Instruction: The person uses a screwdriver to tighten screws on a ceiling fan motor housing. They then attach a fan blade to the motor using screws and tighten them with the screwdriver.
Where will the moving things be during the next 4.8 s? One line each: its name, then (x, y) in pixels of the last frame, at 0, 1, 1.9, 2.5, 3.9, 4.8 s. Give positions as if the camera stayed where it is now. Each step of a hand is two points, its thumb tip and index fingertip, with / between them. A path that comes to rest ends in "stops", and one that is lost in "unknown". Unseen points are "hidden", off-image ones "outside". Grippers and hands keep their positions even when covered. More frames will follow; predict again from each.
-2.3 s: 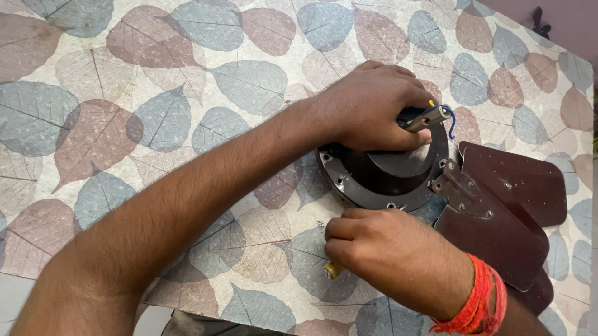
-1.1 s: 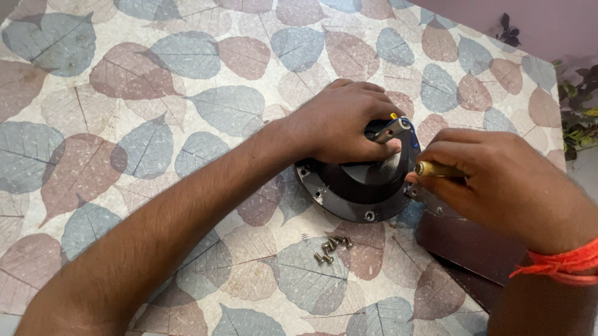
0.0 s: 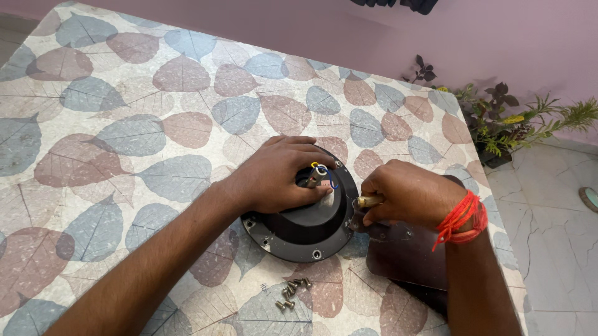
yellow-handled screwdriver: (370, 201) (385, 189) (379, 170) (365, 191) (370, 199) (356, 197)
black round fan motor housing: (299, 207) (299, 207) (299, 207) (299, 207) (309, 217) (307, 218)
dark brown fan blade with metal bracket: (414, 250) (423, 249) (419, 283) stops
left hand: (328, 192)/(332, 164) (325, 192)/(330, 163) (328, 196)/(334, 166) (333, 204)/(331, 178) (328, 215)/(329, 157) (326, 216)/(324, 167)
right hand: (365, 225)/(378, 209) (381, 209)/(387, 198) (360, 175)/(354, 166) (341, 198)/(340, 193) (349, 206)/(340, 194) (334, 197)/(336, 187)

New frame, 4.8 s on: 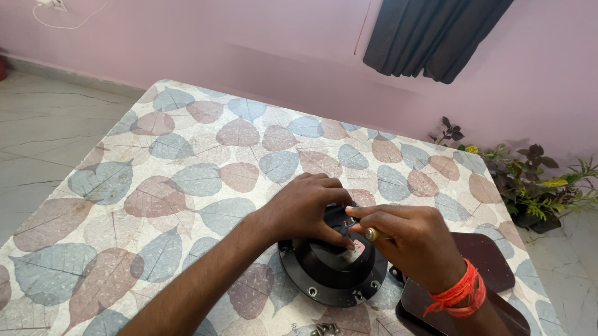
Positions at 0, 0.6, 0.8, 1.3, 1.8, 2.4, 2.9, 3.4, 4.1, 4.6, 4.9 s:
yellow-handled screwdriver: (377, 234) (376, 233) (374, 233) (374, 236) (370, 235) (368, 233) (370, 233) (413, 209) (406, 209) (390, 246) (385, 251)
small metal screw: hidden hidden hidden hidden hidden hidden (357, 290) (357, 290) (357, 290) (357, 290) (363, 279)
left hand: (350, 252)/(348, 208) (339, 253)/(352, 217) (350, 252)/(352, 225) (358, 248)/(358, 222) (352, 243)/(359, 222) (352, 252)/(352, 222) (353, 255)/(352, 234) (355, 250)/(359, 213) (353, 250)/(356, 214) (356, 249)/(350, 202) (354, 246)/(349, 200)
right hand: (357, 234)/(359, 225) (352, 234)/(356, 219) (350, 233)/(356, 220) (352, 239)/(356, 226) (347, 233)/(355, 224) (348, 234)/(353, 222) (349, 235)/(353, 224) (391, 200)/(384, 200) (407, 193)/(408, 191) (382, 234)/(384, 236) (372, 242)/(382, 243)

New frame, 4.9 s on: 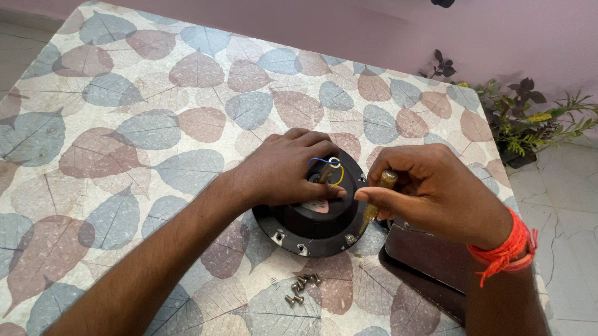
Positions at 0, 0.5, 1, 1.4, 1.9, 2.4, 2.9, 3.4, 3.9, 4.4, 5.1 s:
yellow-handled screwdriver: (375, 205) (372, 207) (373, 206) (373, 208) (386, 207) (388, 215) (390, 221) (392, 235) (404, 260) stops
right hand: (360, 196)/(370, 196) (360, 197)/(375, 197) (364, 198)/(377, 198) (366, 203)/(377, 199) (360, 218)/(369, 219) (366, 231)/(376, 229) (362, 237)/(370, 232) (406, 204)/(386, 219) (445, 260)/(421, 246) (433, 263)/(412, 250) (434, 261)/(413, 250)

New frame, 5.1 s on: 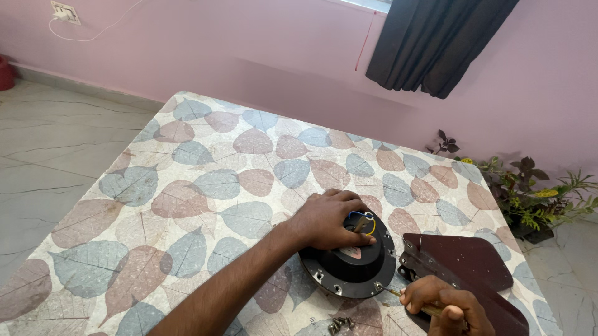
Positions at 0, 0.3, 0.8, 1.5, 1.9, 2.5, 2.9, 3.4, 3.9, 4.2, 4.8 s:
yellow-handled screwdriver: (427, 307) (417, 297) (411, 280) (408, 276) (404, 269) (405, 271) (403, 269) (402, 268) (405, 263) (400, 265) (394, 271)
small metal screw: (378, 286) (378, 286) (378, 285) (378, 284) (377, 283) (376, 283) (373, 279) (373, 277) (371, 277) stops
right hand: (455, 304)/(434, 294) (455, 295)/(438, 291) (435, 251)/(420, 281) (406, 278)/(403, 272) (411, 276)/(403, 274) (408, 267)/(392, 254) (402, 276)/(388, 260) (405, 276)/(393, 265) (378, 264)/(392, 266) (381, 277)/(379, 269) (391, 278)/(383, 275)

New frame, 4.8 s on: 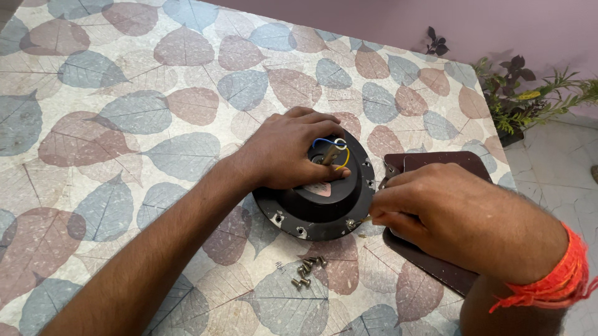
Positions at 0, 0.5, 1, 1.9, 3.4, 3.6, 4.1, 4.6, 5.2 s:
yellow-handled screwdriver: (383, 214) (388, 209) (372, 224) (384, 215) (387, 213) (395, 213) (395, 213) (389, 216) (396, 211)
right hand: (378, 224)/(369, 218) (377, 228)/(374, 211) (363, 231)/(366, 226) (375, 232)/(362, 203) (368, 217)/(395, 207) (370, 223)/(379, 200) (379, 225)/(386, 206) (377, 223)/(380, 214) (376, 216)/(385, 203)

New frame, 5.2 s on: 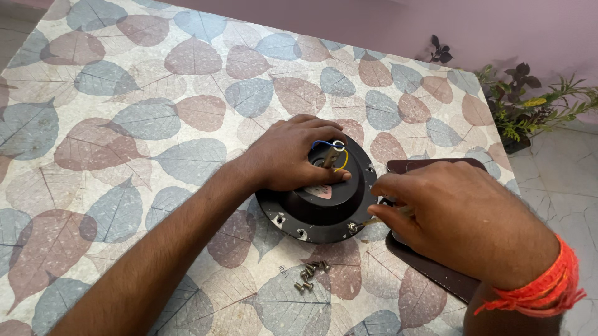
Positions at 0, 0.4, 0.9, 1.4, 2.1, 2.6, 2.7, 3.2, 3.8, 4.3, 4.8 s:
yellow-handled screwdriver: (397, 213) (397, 208) (387, 217) (382, 221) (386, 220) (401, 202) (396, 204) (380, 216) (380, 241) (377, 252) (373, 259)
right hand: (378, 218)/(387, 205) (366, 226)/(376, 194) (376, 235)/(361, 207) (373, 242)/(352, 213) (383, 230)/(365, 210) (391, 216)/(378, 173) (397, 229)/(370, 184) (384, 227)/(361, 213) (368, 227)/(375, 224) (360, 236)/(359, 227) (360, 242)/(360, 230)

